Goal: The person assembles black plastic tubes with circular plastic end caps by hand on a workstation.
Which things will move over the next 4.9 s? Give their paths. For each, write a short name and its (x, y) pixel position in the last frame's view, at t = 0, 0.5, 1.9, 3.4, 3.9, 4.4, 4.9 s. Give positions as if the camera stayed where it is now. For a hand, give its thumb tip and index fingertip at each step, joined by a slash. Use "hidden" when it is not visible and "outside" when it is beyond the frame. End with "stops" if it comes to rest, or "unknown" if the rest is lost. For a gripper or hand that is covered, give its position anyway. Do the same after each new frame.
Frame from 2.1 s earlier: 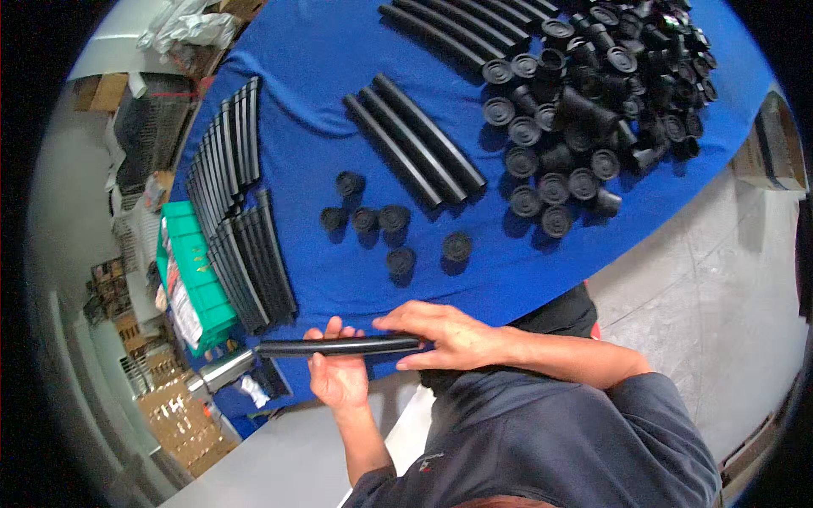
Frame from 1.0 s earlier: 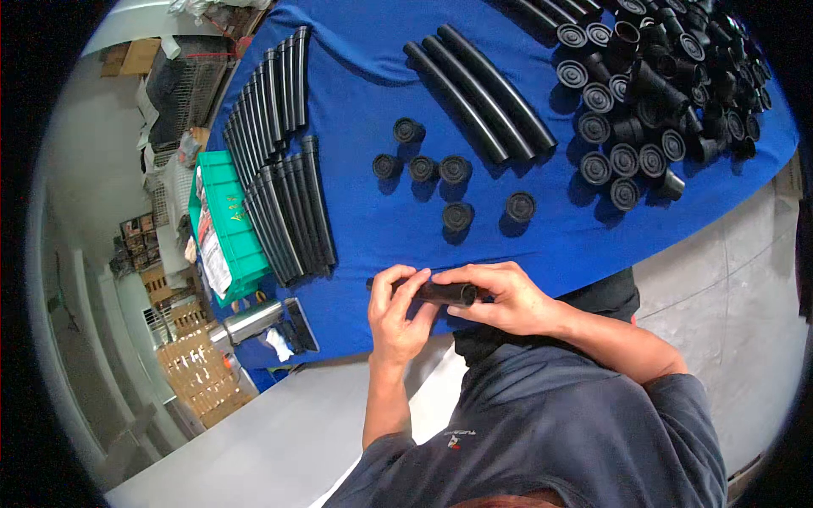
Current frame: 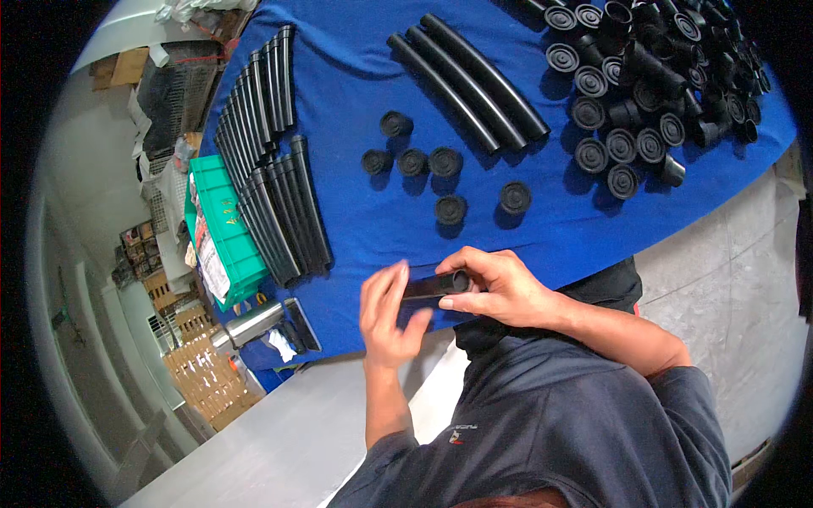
black plastic tube: (429, 287) (400, 285) (404, 262) (419, 256) (425, 256) (426, 253) (438, 256)
round black end cap: (513, 198) (513, 198) (484, 255) (497, 249) (507, 250) (506, 254) (523, 256)
left hand: (426, 306)/(409, 276) (402, 296)/(407, 267) (444, 263)/(428, 241) (416, 264)/(412, 240) (424, 263)/(417, 240) (425, 262)/(416, 239) (440, 269)/(424, 239)
right hand: (443, 305)/(439, 272) (461, 316)/(455, 265) (500, 265)/(491, 232) (492, 263)/(490, 232) (501, 263)/(500, 231) (495, 264)/(498, 239) (512, 268)/(513, 238)

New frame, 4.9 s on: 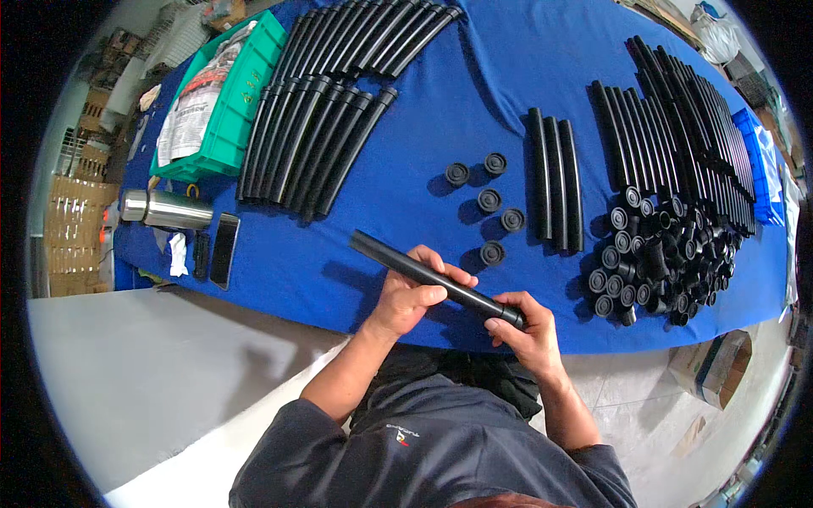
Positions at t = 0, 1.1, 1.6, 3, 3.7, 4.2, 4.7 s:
black plastic tube: (434, 279) (435, 272) (438, 271) (436, 269) (445, 272) (454, 273) (451, 276)
left hand: (441, 291)/(439, 259) (436, 275)/(433, 251) (440, 277)/(437, 252) (445, 274)/(441, 248) (422, 276)/(424, 248) (410, 274)/(410, 246) (409, 275)/(411, 248)
right hand: (486, 322)/(496, 301) (488, 317)/(494, 293) (491, 321)/(501, 297) (504, 312)/(512, 291) (486, 322)/(495, 293) (475, 319)/(486, 290) (472, 328)/(479, 297)

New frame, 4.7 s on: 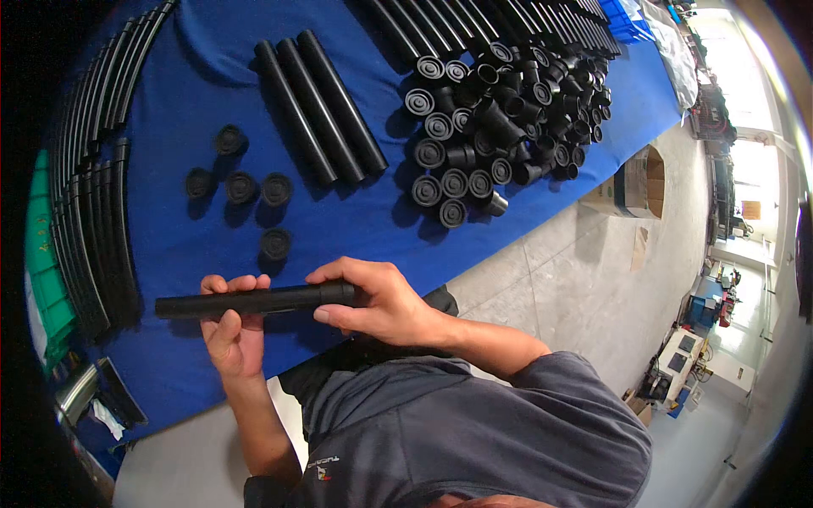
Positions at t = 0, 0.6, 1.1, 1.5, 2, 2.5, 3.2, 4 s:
black plastic tube: (252, 302) (249, 302) (256, 322) (91, 257) (91, 240) (86, 255) stops
round black end cap: (340, 296) (349, 296) (356, 291) (85, 184) (87, 176) stops
left hand: (229, 317)/(220, 282) (249, 310)/(240, 279) (277, 326)/(267, 301) (103, 257)/(89, 255) (101, 232)/(88, 236) (127, 221)/(110, 207) (289, 131)/(306, 120) (290, 119)/(296, 114)
right hand: (323, 324)/(310, 287) (325, 315)/(318, 280) (334, 304)/(322, 271) (333, 285)/(326, 234) (335, 281)/(328, 249) (332, 283)/(326, 253) stops

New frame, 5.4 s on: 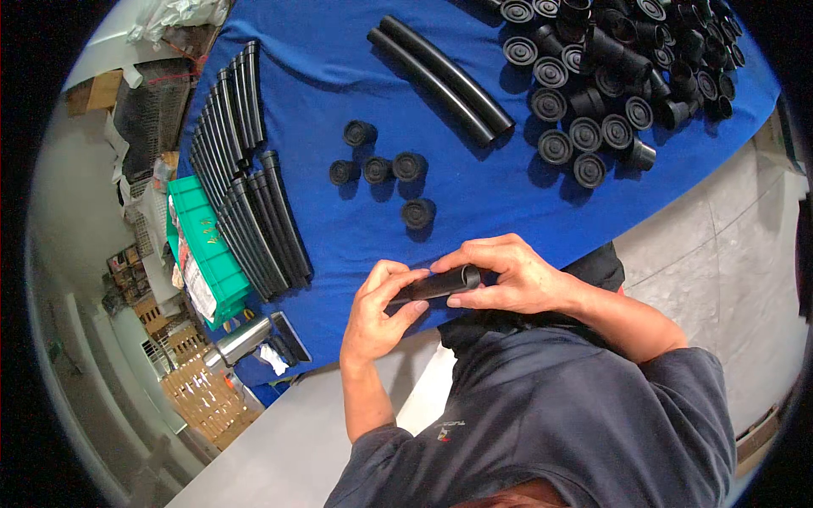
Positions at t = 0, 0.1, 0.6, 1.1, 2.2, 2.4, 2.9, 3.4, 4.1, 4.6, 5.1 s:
black plastic tube: (429, 286) (427, 289) (364, 287) (424, 283) (427, 291) (434, 288) (379, 292) (368, 277) (395, 249) (395, 248) (406, 243)
round black end cap: (417, 213) (417, 213) (417, 213) (417, 213) (417, 213) (417, 213) (417, 213) (438, 207) (476, 223) (479, 226) (493, 231)
left hand: (423, 303)/(419, 271) (420, 305)/(420, 269) (390, 309)/(382, 276) (379, 289)/(412, 286) (425, 302)/(417, 276) (439, 329)/(419, 304) (384, 299)/(393, 271) (362, 287)/(369, 257) (426, 247)/(410, 222) (432, 245)/(420, 220) (396, 251)/(386, 220)
right hand: (454, 306)/(435, 267) (452, 305)/(435, 266) (453, 314)/(434, 257) (457, 299)/(439, 262) (450, 307)/(436, 271) (453, 304)/(447, 270) (445, 301)/(430, 258) (454, 229)/(433, 206) (480, 238)/(470, 205) (482, 242)/(468, 210) (479, 246)/(470, 211)

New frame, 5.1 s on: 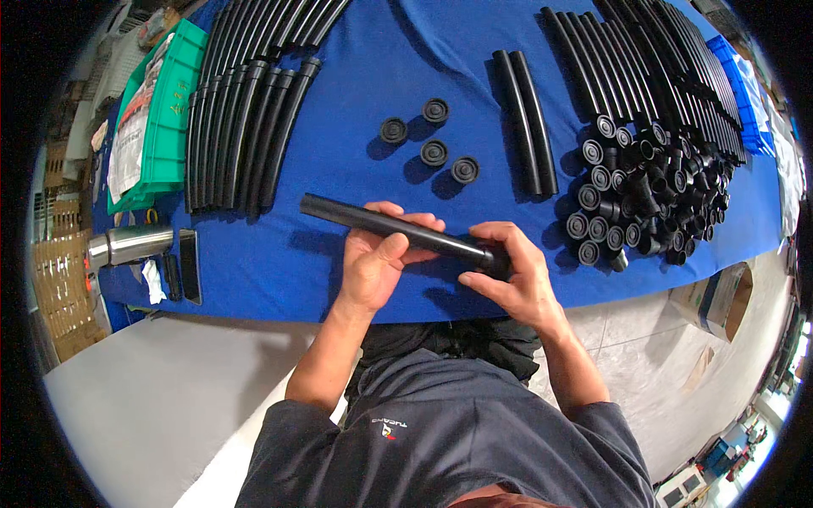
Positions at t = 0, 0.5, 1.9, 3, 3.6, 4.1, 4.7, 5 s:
round black end cap: (494, 260) (489, 256) (480, 279) (493, 264) (491, 264) (494, 270) (490, 270) (497, 268)
left hand: (396, 233)/(394, 200) (398, 233)/(396, 204) (374, 239)/(376, 208) (394, 233)/(396, 207) (398, 236)/(398, 209) (397, 234)/(400, 209) (400, 237)/(400, 210) (376, 231)/(377, 209)
right hand: (469, 267)/(476, 235) (458, 268)/(466, 235) (444, 285)/(453, 250) (461, 279)/(467, 251) (462, 272)/(469, 244) stops

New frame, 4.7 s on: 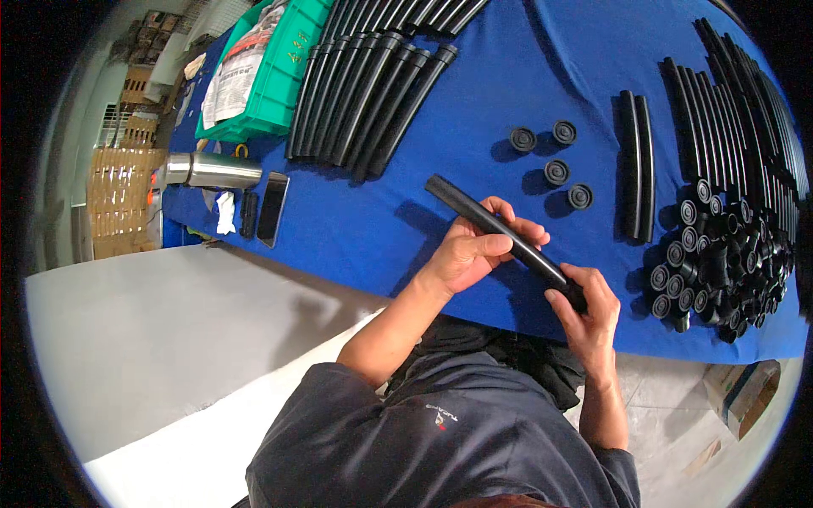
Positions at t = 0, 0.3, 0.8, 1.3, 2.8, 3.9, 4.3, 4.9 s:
left hand: (507, 241)/(510, 215) (483, 228)/(488, 208) (361, 196)/(352, 182) (367, 190)/(357, 171) (503, 263)/(512, 230) (497, 257)/(506, 229) stops

